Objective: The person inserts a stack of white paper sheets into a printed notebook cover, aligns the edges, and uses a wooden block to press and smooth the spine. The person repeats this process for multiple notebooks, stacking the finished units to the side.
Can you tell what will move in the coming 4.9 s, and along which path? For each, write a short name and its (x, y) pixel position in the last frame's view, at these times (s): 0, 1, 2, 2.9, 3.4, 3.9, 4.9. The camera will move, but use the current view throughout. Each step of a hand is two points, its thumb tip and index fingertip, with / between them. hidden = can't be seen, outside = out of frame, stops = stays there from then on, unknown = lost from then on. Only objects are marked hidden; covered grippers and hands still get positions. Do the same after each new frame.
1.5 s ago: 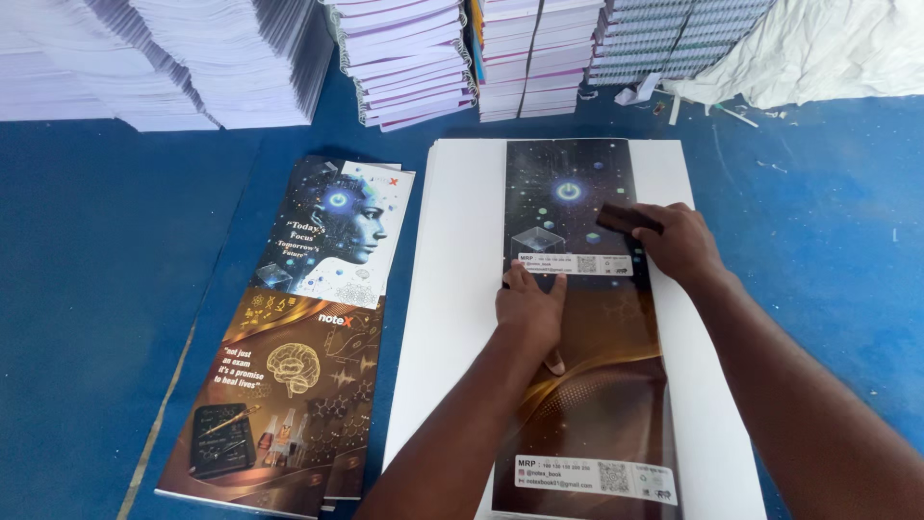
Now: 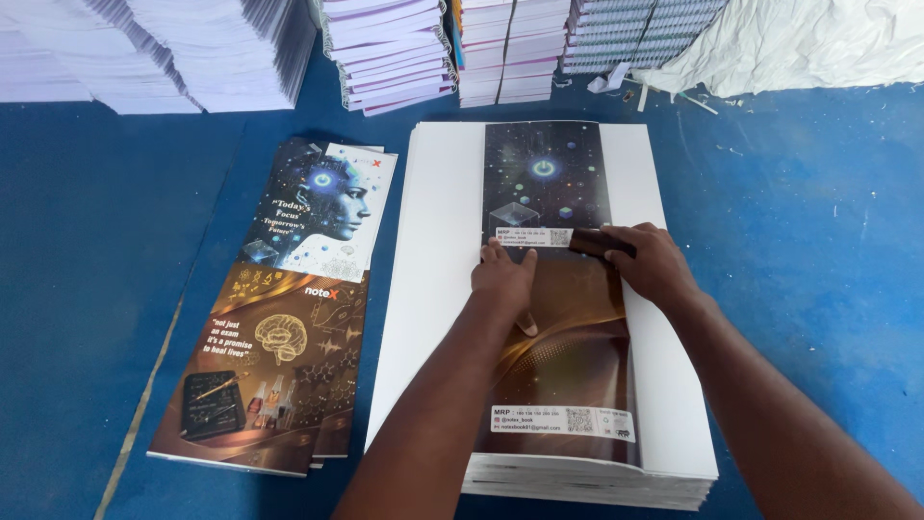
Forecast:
dark wooden block: (601, 244) (599, 275) (604, 300) (606, 337) (608, 353) (610, 370) (626, 414)
right hand: (611, 254)/(605, 227) (610, 284)/(605, 256) (615, 309)/(607, 281) (619, 343)/(605, 318) (619, 358)/(608, 333) (624, 374)/(603, 352) (635, 417)/(604, 397)

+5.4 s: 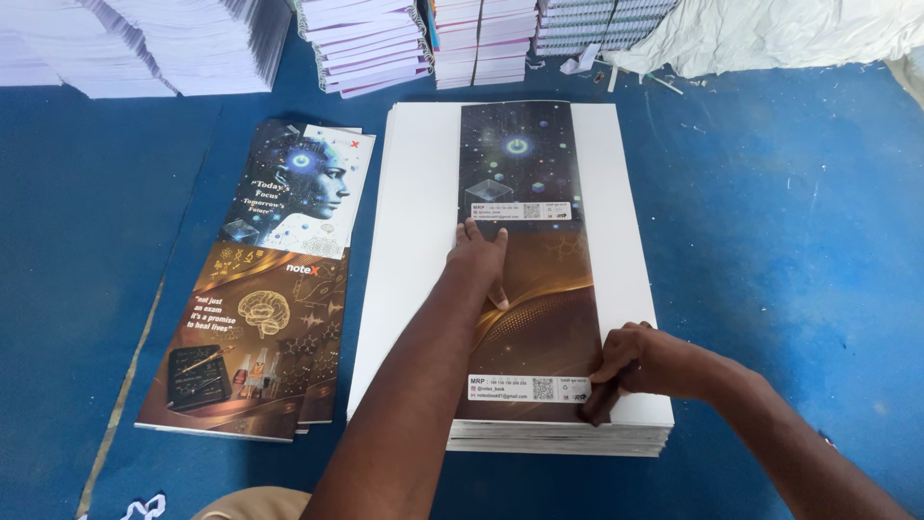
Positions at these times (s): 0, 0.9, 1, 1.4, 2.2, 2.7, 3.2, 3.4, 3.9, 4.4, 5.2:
dark wooden block: (603, 397) (672, 300) (683, 293) (683, 302) (681, 311) stops
printed notebook cover sheet: (528, 250) (529, 248) (529, 247) (528, 247) (529, 246) (529, 247) (527, 248) (531, 247) (537, 241) (522, 229) (461, 232)
left hand: (503, 310)/(502, 224) (502, 309)/(501, 225) (502, 309)/(502, 224) (500, 309)/(501, 225) (502, 308)/(502, 225) (502, 309)/(501, 228) (502, 309)/(500, 231) (508, 280)/(515, 244) (560, 257)/(525, 253) (592, 243)/(519, 222) (473, 220)/(455, 186)
right hand: (605, 386)/(584, 381) (677, 291)/(676, 281) (687, 284)/(689, 275) (687, 293)/(694, 280) (661, 256)/(674, 238) (602, 277)/(612, 257) (583, 286)/(607, 267) (587, 285)/(596, 270) (590, 270)/(584, 257) (568, 275)/(561, 227) (527, 319)/(533, 293)

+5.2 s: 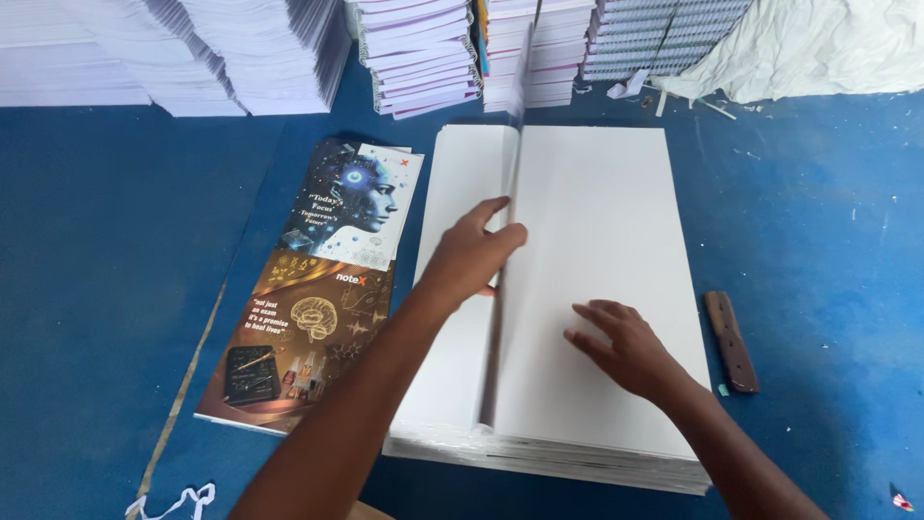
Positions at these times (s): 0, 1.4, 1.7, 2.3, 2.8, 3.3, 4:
printed notebook cover sheet: (507, 248) (371, 247) (353, 243) (319, 257) (320, 265) (316, 267) (312, 269)
left hand: (519, 237)/(503, 204) (325, 244)/(314, 209) (301, 241)/(293, 209) (270, 267)/(268, 244) (288, 301)/(268, 274) (284, 306)/(269, 278) (406, 306)/(389, 277)
right hand: (568, 337)/(576, 312) (575, 364)/(576, 323) (573, 363)/(574, 322) (574, 363)/(574, 321) (574, 365)/(573, 321) (577, 366)/(576, 323) (584, 367)/(581, 323)

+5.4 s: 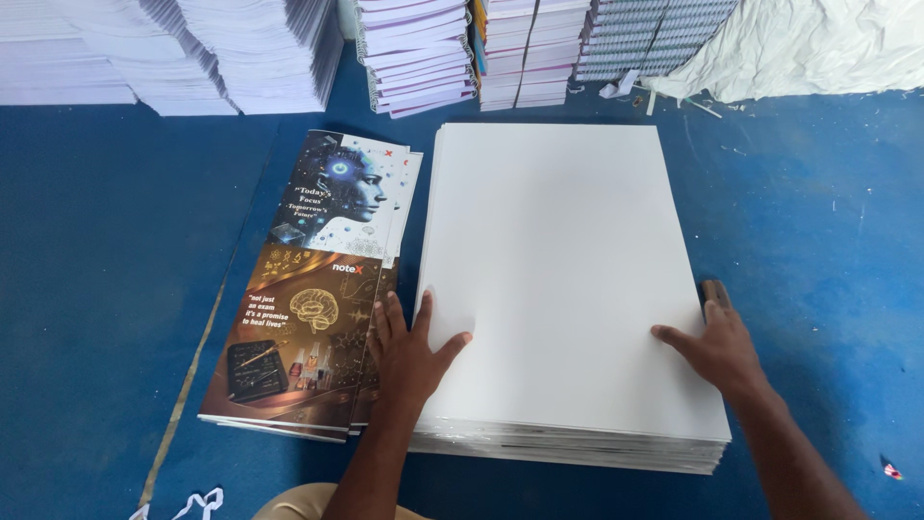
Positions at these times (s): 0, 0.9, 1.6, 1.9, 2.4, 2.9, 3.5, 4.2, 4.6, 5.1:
printed notebook cover sheet: (560, 264) (563, 262) (563, 263) (567, 266) (573, 269) (606, 268) (650, 272) (666, 259) (655, 257) (628, 256)
left hand: (471, 338)/(427, 292) (457, 325)/(414, 293) (428, 318)/(425, 311) (437, 326)/(435, 313) (446, 330)/(434, 305) (460, 311)/(449, 294) (494, 312)/(484, 297) (512, 312)/(501, 296) (516, 315)/(503, 300) (517, 314)/(503, 292)
right hand: (652, 334)/(709, 313) (700, 304)/(713, 294) (695, 307)/(704, 301) (692, 316)/(706, 312) (706, 315)/(718, 309) (745, 311)/(763, 298) (789, 290)/(794, 271) (796, 239)/(793, 234) (757, 234)/(740, 210) (682, 265)/(689, 224)

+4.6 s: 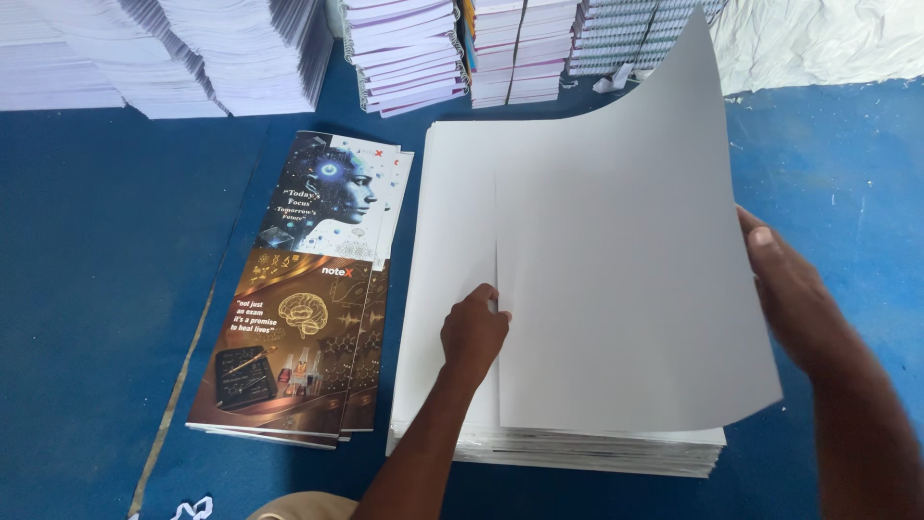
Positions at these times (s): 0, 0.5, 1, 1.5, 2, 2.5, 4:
printed notebook cover sheet: (647, 256) (620, 256) (626, 245) (594, 244) (575, 240) (576, 246) (564, 255)
left hand: (507, 317)/(494, 302) (508, 316)/(493, 293) (507, 320)/(516, 297) (525, 266)/(527, 295) (525, 278)/(523, 295) (527, 286)/(515, 293) (507, 292)/(478, 266)
right hand: (749, 233)/(733, 208) (673, 265)/(681, 222) (602, 304)/(611, 251) (561, 319)/(572, 271) (556, 294)/(569, 256) (586, 251)/(606, 207) (566, 263)/(588, 220)

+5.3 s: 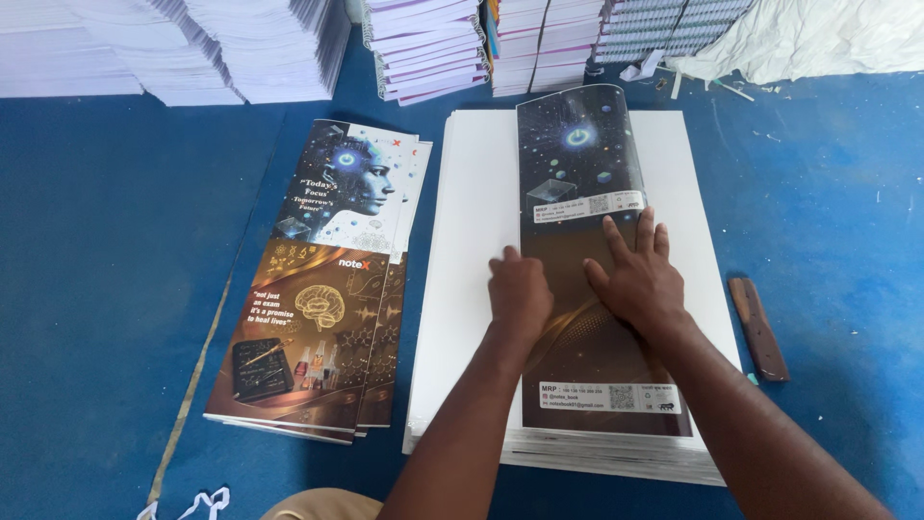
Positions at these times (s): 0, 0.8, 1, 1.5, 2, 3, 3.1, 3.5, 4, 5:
dark wooden block: (758, 329) (758, 329) (758, 329) (758, 329) (758, 329) (758, 329) (758, 329) (752, 320) (725, 231) (643, 247)
left hand: (536, 287)/(535, 279) (571, 306)/(567, 248) (570, 305)/(568, 249) (570, 308)/(556, 232) (567, 306)/(555, 236) (575, 303)/(555, 237) (575, 304)/(555, 236) (576, 310)/(554, 233) (577, 313)/(570, 234) (569, 323)/(565, 225)
right hand: (587, 264)/(610, 218) (586, 265)/(609, 220) (586, 265)/(609, 222) (586, 267)/(608, 229) (585, 266)/(607, 229) (696, 251)/(695, 242) (713, 260)/(713, 255) (736, 321)/(763, 314) (722, 250)/(723, 232) (650, 264)/(638, 242)

